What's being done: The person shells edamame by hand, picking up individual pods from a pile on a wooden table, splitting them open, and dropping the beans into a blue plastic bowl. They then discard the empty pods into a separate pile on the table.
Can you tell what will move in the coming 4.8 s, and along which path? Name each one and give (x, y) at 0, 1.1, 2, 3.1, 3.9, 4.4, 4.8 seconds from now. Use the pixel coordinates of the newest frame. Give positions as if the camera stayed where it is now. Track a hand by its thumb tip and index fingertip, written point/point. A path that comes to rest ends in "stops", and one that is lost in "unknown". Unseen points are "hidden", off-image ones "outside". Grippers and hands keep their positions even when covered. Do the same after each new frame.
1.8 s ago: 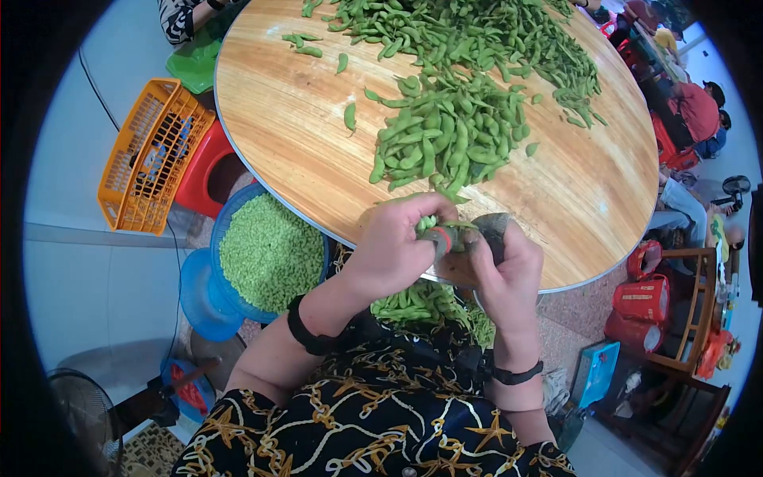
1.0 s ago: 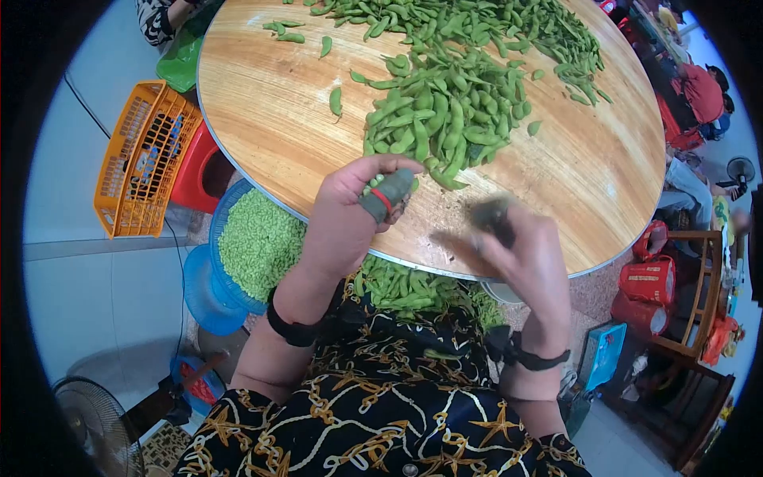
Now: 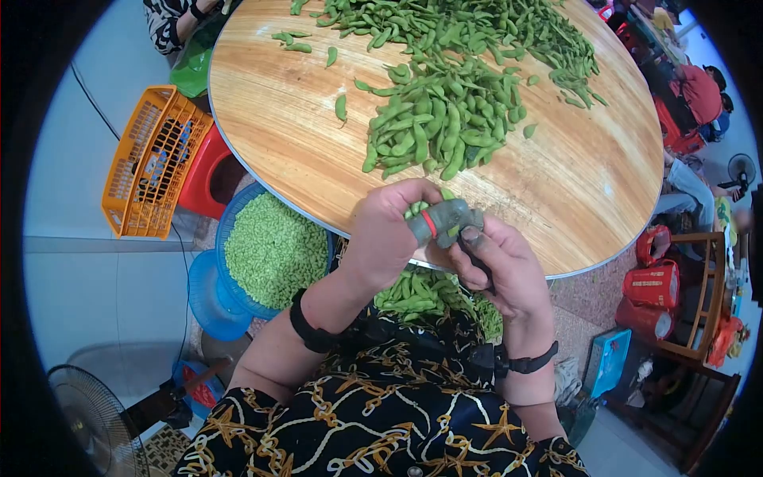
green edamame pod: (395, 189) (395, 189) (395, 189) (454, 212) (458, 219) (466, 258) (459, 251)
left hand: (446, 226)/(441, 209) (456, 231)/(477, 200) (235, 202)/(235, 190) (453, 226)/(447, 228) (449, 232)/(461, 202) (453, 261)/(460, 235) (451, 241)/(447, 226)
right hand: (471, 229)/(458, 248) (481, 207)/(474, 216) (430, 218)/(431, 192) (471, 239)/(454, 248) (496, 212)/(488, 205) (479, 221)/(474, 223) (468, 221)/(466, 224)

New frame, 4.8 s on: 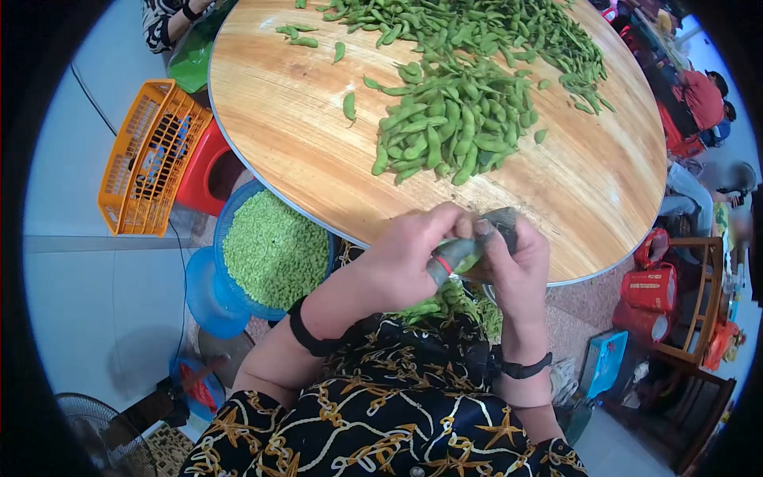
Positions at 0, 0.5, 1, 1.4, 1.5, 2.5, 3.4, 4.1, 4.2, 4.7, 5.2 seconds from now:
green edamame pod: hidden hidden hidden (474, 193) (477, 203) (460, 202) (485, 210) (475, 239) (480, 243) (484, 259) hidden
left hand: (466, 249)/(462, 233) (414, 177)/(434, 153) (494, 229)/(513, 200) (481, 217)/(477, 210) (472, 218)/(470, 212) (463, 225)/(468, 217) (470, 232)/(493, 197) (486, 252)/(484, 197) (486, 257)/(492, 215) (469, 242)/(459, 223) (489, 267)/(482, 252)
right hand: (483, 229)/(480, 232) (512, 172)/(525, 165) (513, 220)/(521, 215) (522, 219)/(517, 212) (519, 228)/(503, 231) (476, 234)/(460, 242) (495, 228)/(504, 229) (488, 216)/(481, 209) (491, 222)/(486, 212) (500, 231)/(496, 223) (499, 261)/(501, 245)

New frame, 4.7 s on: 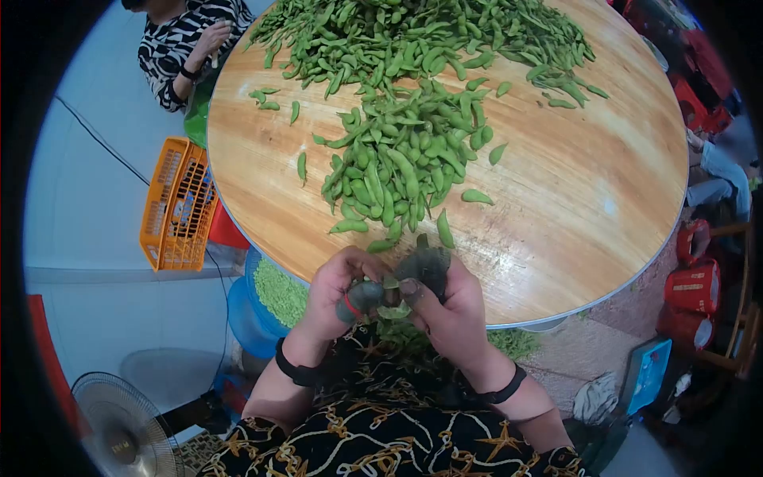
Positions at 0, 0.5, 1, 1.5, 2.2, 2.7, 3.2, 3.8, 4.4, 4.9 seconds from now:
green edamame pod: (445, 229) (445, 229) (445, 229) (413, 269) (399, 313) hidden hidden hidden hidden hidden
green edamame pod: (381, 246) (381, 246) (381, 246) (381, 246) (381, 246) (381, 246) (381, 246) (349, 231) (361, 291) (364, 319)
handful of shelled beans: hidden (378, 301) hidden hidden hidden (334, 295) hidden hidden hidden hidden
left hand: (385, 293)/(374, 275) (400, 318)/(395, 303) (350, 297)/(349, 285) (383, 299)/(398, 271) (376, 320)/(383, 311) (356, 300)/(356, 270) (332, 326)/(329, 305) (323, 276)/(325, 252) (339, 282)/(338, 274) (341, 310)/(351, 309)
right hand: (406, 284)/(404, 275) (417, 311)/(418, 295) (407, 335)/(423, 318) (399, 296)/(407, 286) (399, 321)/(386, 334) (382, 296)/(381, 294) (362, 313)/(354, 300) (369, 270)/(385, 260) (376, 322)/(370, 328) (374, 324)/(366, 336)

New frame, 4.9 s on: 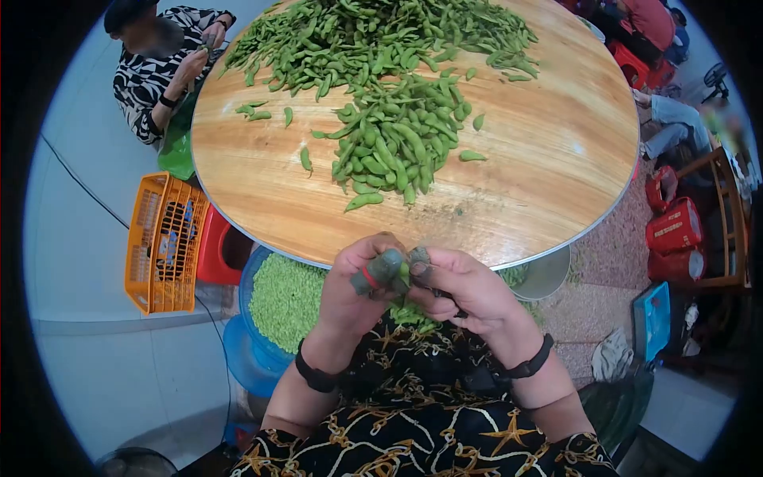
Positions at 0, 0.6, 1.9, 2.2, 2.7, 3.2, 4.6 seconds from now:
handful of shelled beans: hidden (345, 252) (395, 261) hidden hidden hidden hidden
left hand: (387, 255)/(396, 254) (368, 251)/(365, 235) (418, 262)/(415, 244) (362, 312)/(368, 298) (300, 303)/(303, 295) (293, 299)/(289, 296) (458, 344)/(465, 323)
right hand: (419, 267)/(415, 282) (386, 261)/(393, 260) (433, 250)/(433, 245) (401, 273)/(404, 270) (432, 246)/(431, 241) (452, 236)/(454, 227) (390, 224)/(391, 206)

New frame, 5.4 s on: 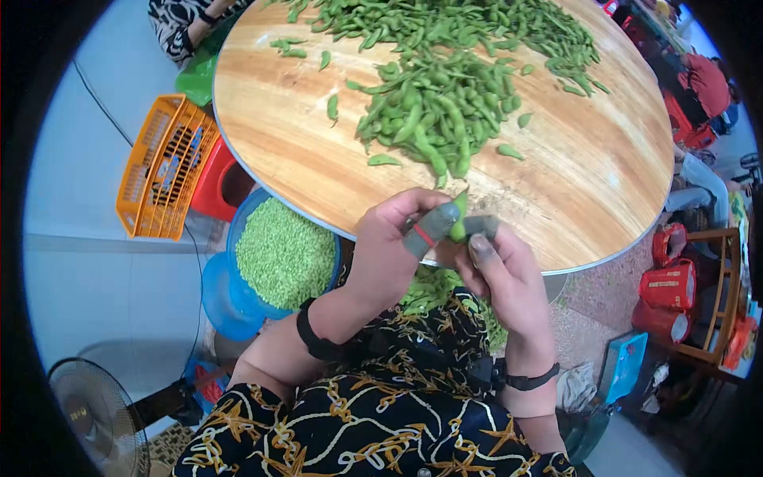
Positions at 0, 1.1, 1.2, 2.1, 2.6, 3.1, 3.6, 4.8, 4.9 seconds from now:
green edamame pod: (458, 215) (456, 235) (445, 230) hidden hidden hidden hidden hidden hidden
left hand: (447, 216)/(453, 211) (474, 264)/(476, 249) (470, 249)/(468, 233) (393, 289)/(427, 274) (417, 239)/(421, 224) (437, 243)/(424, 229) (446, 270)/(436, 257) (466, 237)/(480, 219) (461, 239)/(475, 227)
right hand: (472, 243)/(456, 243) (477, 258)/(465, 271) (468, 255)/(459, 257) (407, 177)/(416, 172) (443, 248)/(434, 260) (449, 252)/(442, 273) (449, 267)/(439, 278) (496, 233)/(482, 244) (494, 244)/(478, 259)

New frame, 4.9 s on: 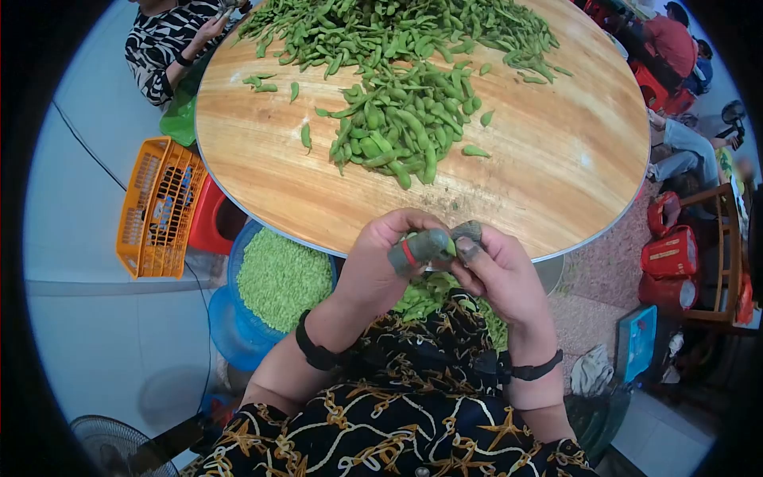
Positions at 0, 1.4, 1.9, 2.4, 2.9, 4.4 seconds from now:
green edamame pod: hidden (435, 261) (437, 266) (411, 235) (431, 251) hidden
green edamame pod: hidden (400, 176) (400, 176) (400, 176) (400, 176) (425, 234)
handful of shelled beans: hidden (399, 246) (404, 249) (376, 245) (394, 259) hidden
left hand: (430, 239)/(442, 227) (432, 247)/(434, 246) (438, 261)/(441, 255) (411, 246)/(404, 214) (432, 263)/(420, 239) (412, 256)/(419, 237)
right hand: (462, 240)/(450, 257) (454, 257)/(441, 273) (450, 258)/(436, 268) (441, 234)/(437, 227) (429, 229)/(430, 215) (440, 243)/(432, 261)

